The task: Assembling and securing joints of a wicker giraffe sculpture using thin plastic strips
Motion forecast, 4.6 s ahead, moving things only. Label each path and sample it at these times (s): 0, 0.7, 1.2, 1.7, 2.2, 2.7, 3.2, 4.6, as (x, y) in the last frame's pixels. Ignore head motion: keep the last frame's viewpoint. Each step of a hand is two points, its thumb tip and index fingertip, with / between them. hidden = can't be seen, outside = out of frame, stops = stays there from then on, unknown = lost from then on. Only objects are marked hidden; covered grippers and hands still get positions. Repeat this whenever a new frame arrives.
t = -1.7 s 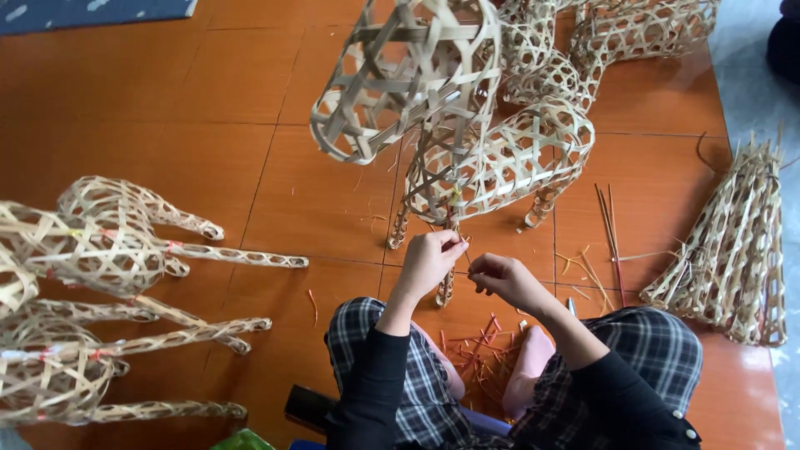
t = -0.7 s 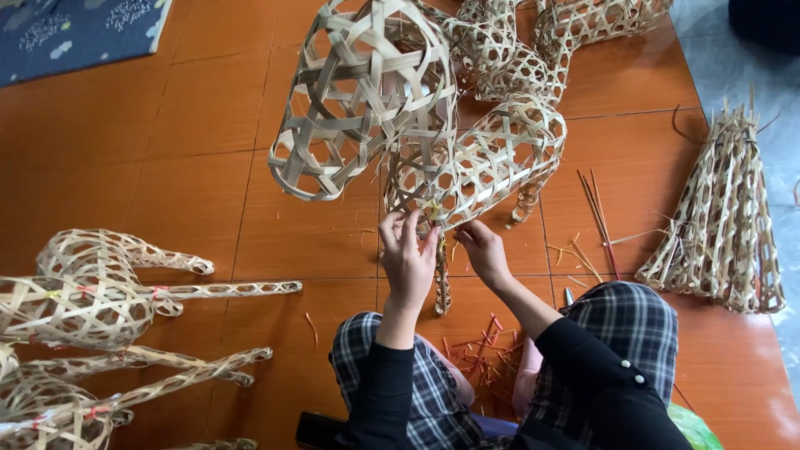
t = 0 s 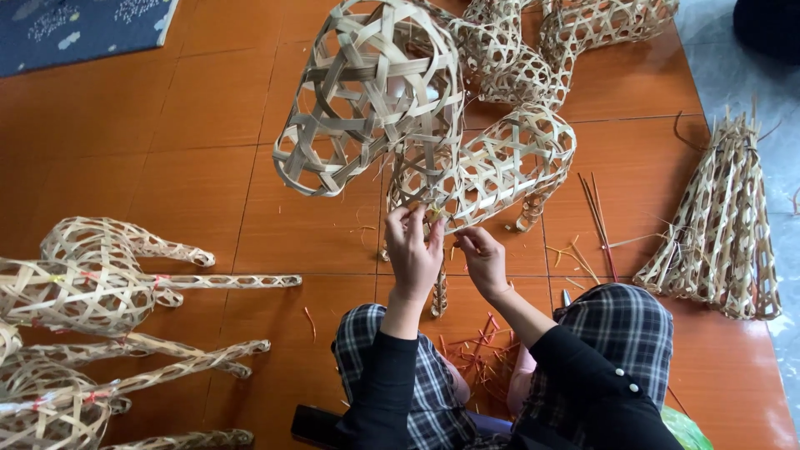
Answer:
left hand: (441, 218)/(427, 210) (449, 219)/(430, 209) (447, 217)/(431, 211) (449, 213)/(412, 194) (449, 215)/(417, 196) (449, 210)/(423, 199) (444, 201)/(427, 198) (438, 203)/(425, 202)

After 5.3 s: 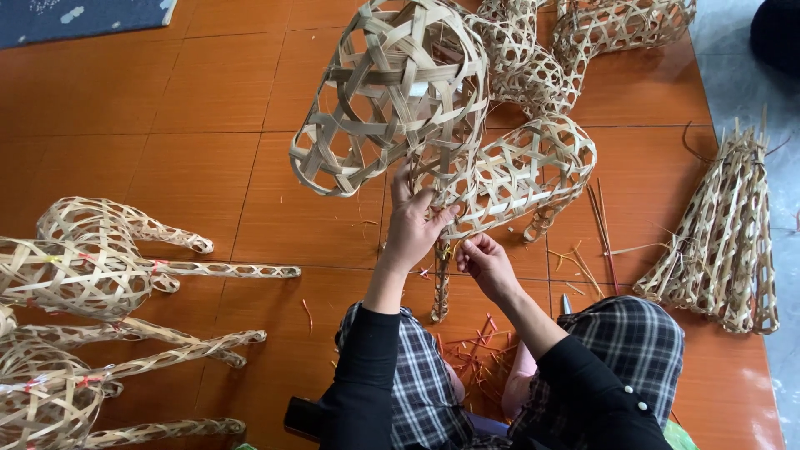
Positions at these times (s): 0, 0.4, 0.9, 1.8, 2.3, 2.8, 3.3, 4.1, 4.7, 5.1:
left hand: (457, 205)/(442, 204) (450, 207)/(440, 207) (444, 205)/(438, 212) (453, 211)/(441, 205) (458, 212)/(443, 205) (460, 209)/(444, 203) (436, 216)/(423, 193) (403, 224)/(404, 210) (419, 236)/(414, 229) (401, 242)/(390, 219)
right hand: (465, 239)/(466, 247) (464, 240)/(465, 247) (463, 242)/(463, 249) (469, 249)/(459, 249) (464, 249)/(455, 253) (464, 248)/(456, 253) (454, 269)/(449, 262) (456, 267)/(459, 257) (483, 235)/(490, 226) (477, 279)/(476, 273)

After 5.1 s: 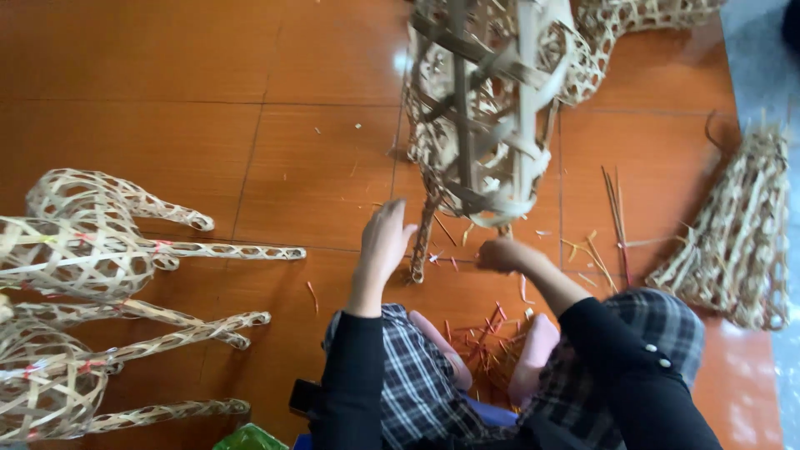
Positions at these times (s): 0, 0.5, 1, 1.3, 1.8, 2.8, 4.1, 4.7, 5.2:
woven wicker giraffe sculpture: (475, 125) (475, 125) (475, 125) (470, 119) (484, 137) (478, 122) (493, 127) (504, 131) (512, 136)
thin orange-yellow plastic strip: (444, 230) (451, 256) (457, 278) (476, 248) (554, 233) (517, 225) (519, 225) (524, 231) (528, 232)
left hand: (416, 225)/(405, 201) (404, 240)/(392, 220) (415, 231)/(401, 224) (425, 225)/(421, 200) (454, 235)/(446, 224) (497, 207)/(484, 186) (513, 216)/(498, 211) (517, 225)/(500, 223) (515, 230)/(494, 231)
right hand: (487, 264)/(484, 258) (442, 256)/(435, 234) (479, 292)/(476, 286) (478, 264)/(479, 258) (519, 250)/(520, 249) (527, 246)/(518, 240) (521, 238)/(512, 232) (519, 242)/(514, 238) (518, 235)/(517, 231)

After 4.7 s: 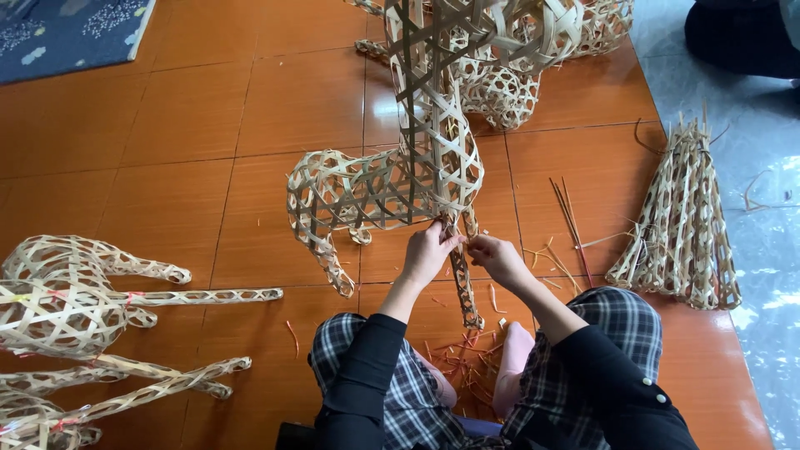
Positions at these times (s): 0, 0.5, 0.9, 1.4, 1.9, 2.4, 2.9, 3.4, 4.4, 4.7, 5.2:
left hand: (461, 236)/(448, 236) (457, 240)/(440, 243) (436, 210)/(430, 189) (438, 212)/(433, 194) (447, 208)/(431, 202) (446, 207)/(431, 200) (448, 203)/(432, 196) (445, 203)/(434, 197) (448, 205)/(434, 199) (447, 204)/(436, 200) (450, 201)/(440, 204)

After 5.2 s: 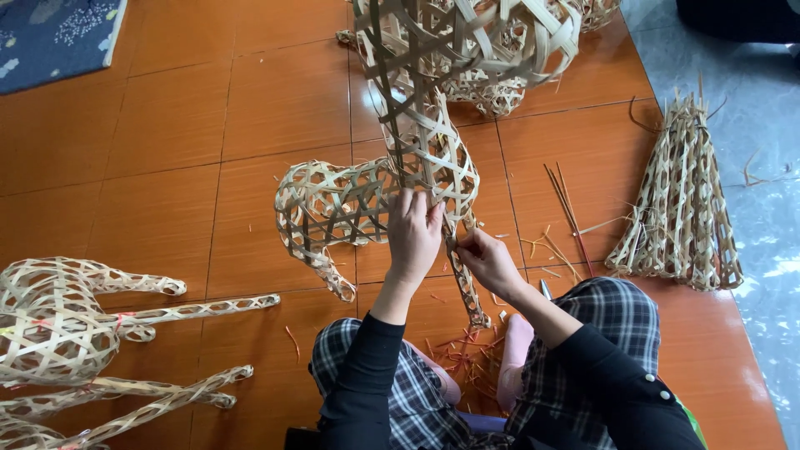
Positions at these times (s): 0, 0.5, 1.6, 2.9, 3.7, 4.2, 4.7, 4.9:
woven wicker giraffe sculpture: (415, 148) (408, 147) (407, 149) (386, 166) stops
thin red plastic strip: hidden hidden hidden hidden (461, 236) (439, 223) (426, 224) (425, 224)
left hand: (439, 201)/(430, 204) (436, 202)/(426, 206) (434, 210)/(421, 212) (328, 225)/(329, 215) (397, 224)/(386, 212) (400, 218)/(393, 212) stops
right hand: (459, 251)/(458, 245) (456, 243)/(455, 235) (447, 240)/(450, 238) (461, 345)/(462, 348) (477, 246)/(470, 242) (454, 226)/(449, 223) (443, 227)/(439, 227) (441, 228)/(438, 227)

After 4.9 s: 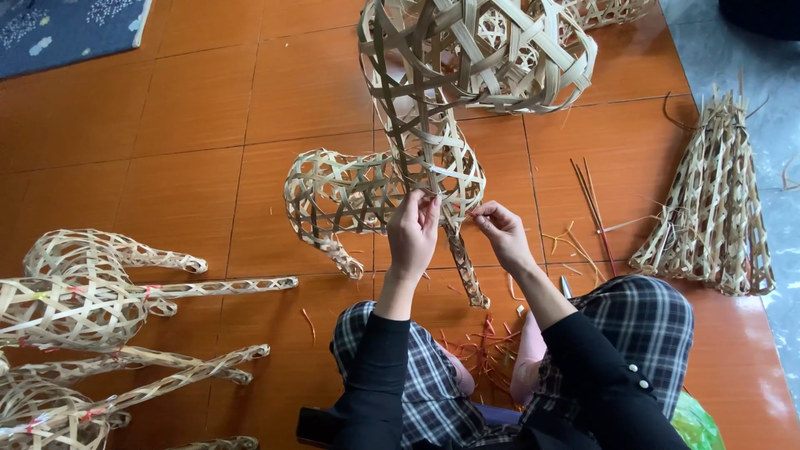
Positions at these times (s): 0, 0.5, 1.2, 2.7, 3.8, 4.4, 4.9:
thin red plastic strip: (459, 210) (456, 207) (457, 213) (454, 215) (458, 224) (457, 223) (449, 229)
left hand: (436, 198)/(430, 196) (436, 199)/(430, 197) (445, 194)/(417, 184) (442, 194)/(424, 200) (443, 196)/(426, 204) (443, 195)/(426, 204) (434, 193)/(416, 194)
right hand: (474, 215)/(470, 214) (469, 221)/(475, 214) (468, 226)/(469, 226) (466, 229)/(471, 224) (467, 229)/(469, 231) (467, 227)/(470, 230) (461, 247)/(456, 225)

